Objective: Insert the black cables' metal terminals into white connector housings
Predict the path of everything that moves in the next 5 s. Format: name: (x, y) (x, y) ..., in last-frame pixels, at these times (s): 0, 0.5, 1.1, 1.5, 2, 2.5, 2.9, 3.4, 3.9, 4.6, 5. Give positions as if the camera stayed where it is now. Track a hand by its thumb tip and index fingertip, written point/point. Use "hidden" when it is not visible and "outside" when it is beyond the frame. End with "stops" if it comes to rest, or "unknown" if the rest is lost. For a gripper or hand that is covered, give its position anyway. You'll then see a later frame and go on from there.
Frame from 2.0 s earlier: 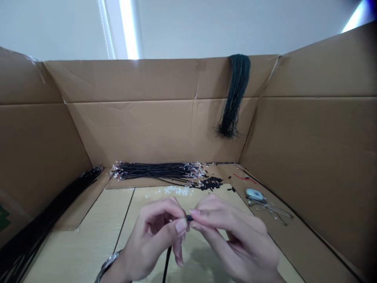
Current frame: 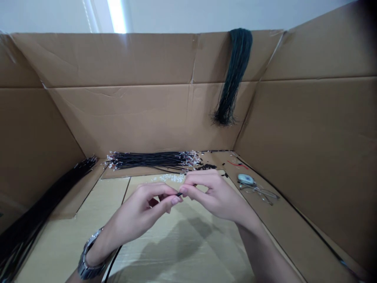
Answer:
black cable with metal terminals: (115, 258) (141, 251) (174, 245) (224, 222) (265, 215) outside outside outside outside (207, 258) (205, 254)
small white connector housing: hidden hidden hidden hidden hidden (196, 199) (185, 208) (169, 254) (176, 233) (176, 213) (176, 212)
short black tubing sleeve: (178, 194) (183, 201) (188, 209) (233, 177) hidden hidden hidden hidden hidden hidden hidden
left hand: (180, 196)/(181, 206) (183, 189)/(183, 199) (190, 214)/(186, 222) (183, 194)/(184, 191) (189, 180)/(187, 182) (197, 196)/(195, 202) (187, 207)/(188, 210) (171, 252)/(173, 252) (176, 234)/(179, 231) (176, 211)/(178, 213) (177, 212)/(179, 212)
right hand: (179, 187)/(183, 200) (182, 182)/(187, 196) (206, 160)/(215, 176) (259, 128)/(257, 143) (257, 128)/(247, 141) (199, 199)/(196, 196) (190, 211)/(187, 212) (177, 258)/(173, 237) (178, 240)/(175, 227) (179, 209)/(180, 209) (178, 210)/(181, 213)

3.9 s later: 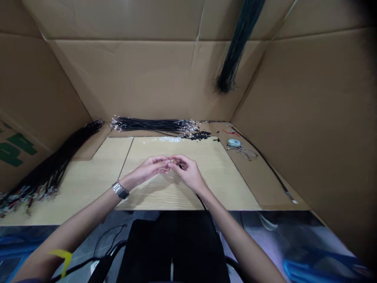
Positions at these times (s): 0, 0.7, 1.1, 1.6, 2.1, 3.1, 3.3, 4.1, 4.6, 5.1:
black cable with metal terminals: (203, 204) (190, 180) (188, 178) (189, 184) (188, 184) (192, 179) (192, 178) (189, 170) stops
right hand: (170, 164)/(169, 160) (173, 155)/(175, 156) (173, 156)/(174, 159) (172, 155)/(175, 159) (171, 156)/(173, 158) (174, 155)/(175, 159) (174, 156)/(175, 160) (172, 154)/(174, 159) (174, 158)/(175, 159) (174, 157)/(176, 161)

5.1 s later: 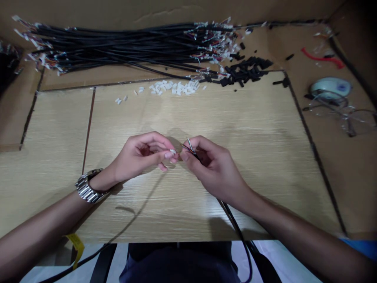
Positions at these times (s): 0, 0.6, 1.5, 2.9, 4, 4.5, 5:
black cable with metal terminals: (230, 216) (233, 220) (236, 224) (242, 230) (226, 216) stops
small white connector housing: (173, 152) (175, 156) (173, 158) (175, 159) (170, 157) hidden hidden
right hand: (180, 153)/(184, 160) (180, 155)/(184, 160) (181, 161)/(183, 159) (182, 158)/(177, 158) (177, 150)/(182, 151) (174, 152)/(180, 152) (172, 156)/(177, 154)

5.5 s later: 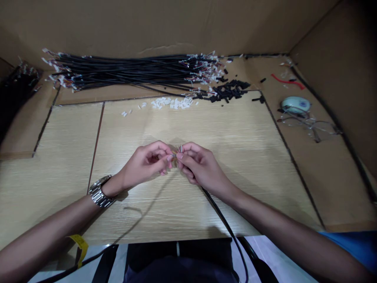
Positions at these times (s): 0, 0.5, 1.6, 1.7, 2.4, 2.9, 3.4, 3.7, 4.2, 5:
black cable with metal terminals: (218, 211) (218, 219) (217, 218) (217, 218) (217, 218) (216, 218) (216, 219) stops
right hand: (174, 154)/(180, 156) (171, 159)/(177, 156) (173, 156)/(179, 153) (173, 156)/(179, 154) (173, 155)/(179, 154) (174, 155)/(179, 155) (178, 153)/(181, 141) (174, 157)/(175, 156) (173, 158)/(174, 160) (177, 156)/(178, 158)

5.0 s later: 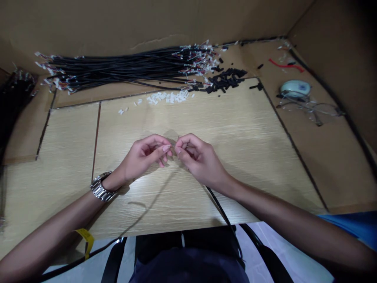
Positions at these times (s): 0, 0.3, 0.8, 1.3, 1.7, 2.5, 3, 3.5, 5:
small white connector housing: hidden hidden (169, 145) (169, 146) (168, 147) (170, 156) (171, 157) stops
left hand: (170, 149)/(171, 148) (170, 149)/(171, 149) (169, 147)/(171, 146) (169, 148)/(171, 146) (169, 150)/(171, 146) (171, 155)/(171, 165) (170, 157)/(173, 161) (170, 157)/(171, 161) (169, 157)/(169, 164)
right hand: (174, 148)/(176, 151) (174, 149)/(176, 151) (174, 148)/(177, 150) (173, 148)/(177, 150) (174, 148)/(177, 151) (179, 155)/(179, 156) (178, 157)/(178, 158) stops

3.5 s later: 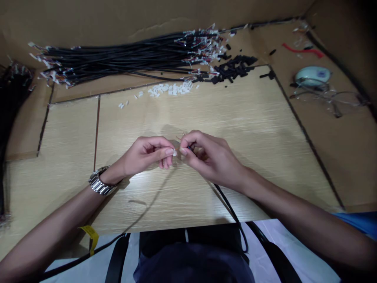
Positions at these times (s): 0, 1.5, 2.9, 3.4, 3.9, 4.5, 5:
black cable with metal terminals: (228, 204) (228, 206) (227, 206) (221, 198) (220, 198) (222, 201) (222, 202)
left hand: (173, 152)/(175, 156) (172, 153)/(173, 160) (173, 156)/(174, 163) (173, 156)/(173, 160) (174, 158)/(175, 160) (176, 151)/(177, 146) (174, 150)/(175, 150)
right hand: (182, 153)/(183, 153) (184, 153)/(183, 156) (181, 155)/(177, 156) (180, 150)/(179, 133) (175, 150)/(181, 149) stops

